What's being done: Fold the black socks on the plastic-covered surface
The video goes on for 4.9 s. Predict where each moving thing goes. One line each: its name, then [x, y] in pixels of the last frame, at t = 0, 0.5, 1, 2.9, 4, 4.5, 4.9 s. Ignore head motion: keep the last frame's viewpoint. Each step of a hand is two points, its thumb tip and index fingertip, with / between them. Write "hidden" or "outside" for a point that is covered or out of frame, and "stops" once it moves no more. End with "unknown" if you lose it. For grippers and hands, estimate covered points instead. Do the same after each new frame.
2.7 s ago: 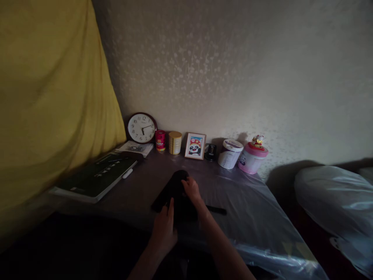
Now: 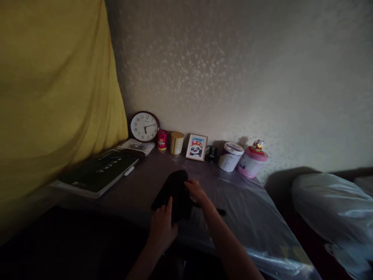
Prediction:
black folding umbrella: [174, 195] [175, 196] [174, 196] [188, 195] [187, 202] [187, 199] [183, 200]
left hand: [171, 222]/[171, 197] [171, 222]/[170, 197] [170, 222]/[171, 197] [179, 214]/[171, 186] [177, 221]/[174, 199] [176, 222]/[172, 199] [175, 224]/[170, 200]
right hand: [185, 184]/[183, 185] [182, 191]/[182, 184] [186, 194]/[184, 190] unknown

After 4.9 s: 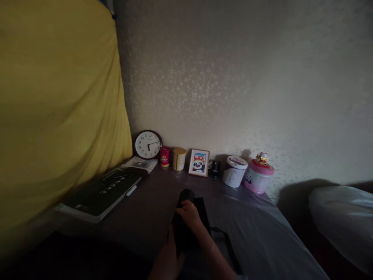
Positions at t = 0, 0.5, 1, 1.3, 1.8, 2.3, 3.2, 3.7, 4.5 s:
left hand: [178, 253]/[172, 223] [176, 252]/[169, 229] [170, 261]/[180, 230] [170, 260]/[178, 224] [171, 256]/[176, 222] [171, 258]/[175, 222] [173, 252]/[171, 222] [172, 253]/[174, 230] [170, 255]/[174, 224]
right hand: [179, 210]/[181, 204] [176, 211]/[172, 214] [173, 217]/[167, 219] [174, 206]/[171, 210] [202, 195]/[200, 197] [194, 213]/[195, 209] [172, 213]/[172, 209] unknown

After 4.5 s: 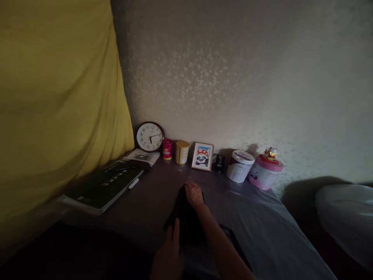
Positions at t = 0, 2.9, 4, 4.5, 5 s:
black folding umbrella: [185, 215] [194, 231] [195, 233] [195, 234] [196, 236]
left hand: [173, 252]/[177, 220] outside/[192, 247] unknown
right hand: [187, 187]/[184, 184] [205, 214]/[199, 208] [198, 213]/[201, 204] [199, 213]/[196, 208] [202, 213]/[195, 212]

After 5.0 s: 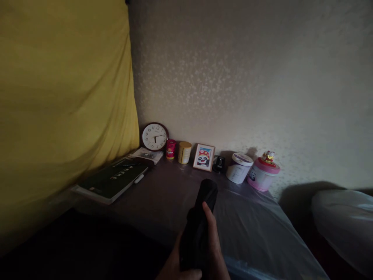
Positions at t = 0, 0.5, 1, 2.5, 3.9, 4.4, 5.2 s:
black folding umbrella: [198, 223] [198, 221] [198, 221] [188, 214] [186, 213] [187, 215] [180, 217]
left hand: [202, 271]/[195, 230] [195, 269]/[185, 225] [195, 264]/[184, 223] [179, 236]/[187, 219] [164, 251]/[178, 220] [162, 250]/[176, 221] [160, 231]/[159, 207]
right hand: [204, 204]/[197, 204] [200, 205]/[201, 202] [198, 207]/[198, 203] [192, 213]/[191, 214] [186, 211]/[179, 203] [202, 210]/[199, 206] [222, 220]/[218, 217]

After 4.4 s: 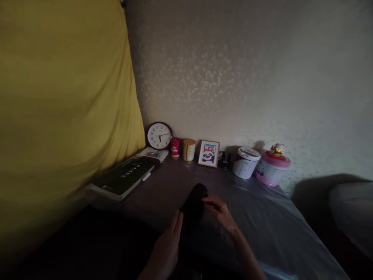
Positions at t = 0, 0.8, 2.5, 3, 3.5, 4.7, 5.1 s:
black folding umbrella: [192, 210] [185, 211] [205, 195] [202, 204] [203, 208] [210, 215] [209, 214]
left hand: [169, 242]/[181, 215] [166, 225]/[165, 202] [181, 225]/[176, 231] [189, 225]/[188, 223] [192, 232]/[194, 214] [189, 247]/[191, 213] [192, 245]/[193, 219]
right hand: [207, 205]/[203, 201] [228, 215]/[224, 212] unknown

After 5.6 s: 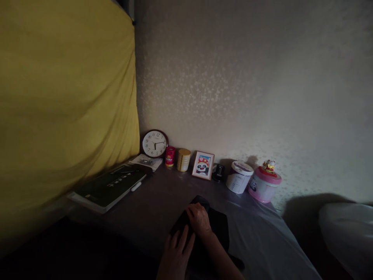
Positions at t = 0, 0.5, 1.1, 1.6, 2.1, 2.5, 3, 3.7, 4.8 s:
left hand: [186, 266]/[194, 234] [179, 253]/[193, 234] [181, 263]/[192, 233] [179, 273]/[192, 233] [180, 268]/[187, 234] [182, 264]/[185, 242] [180, 262]/[184, 241] [180, 261]/[191, 232] [180, 272]/[191, 230]
right hand: [188, 207]/[186, 211] [192, 207]/[188, 209] [219, 205]/[216, 203] [221, 234]/[222, 230] unknown

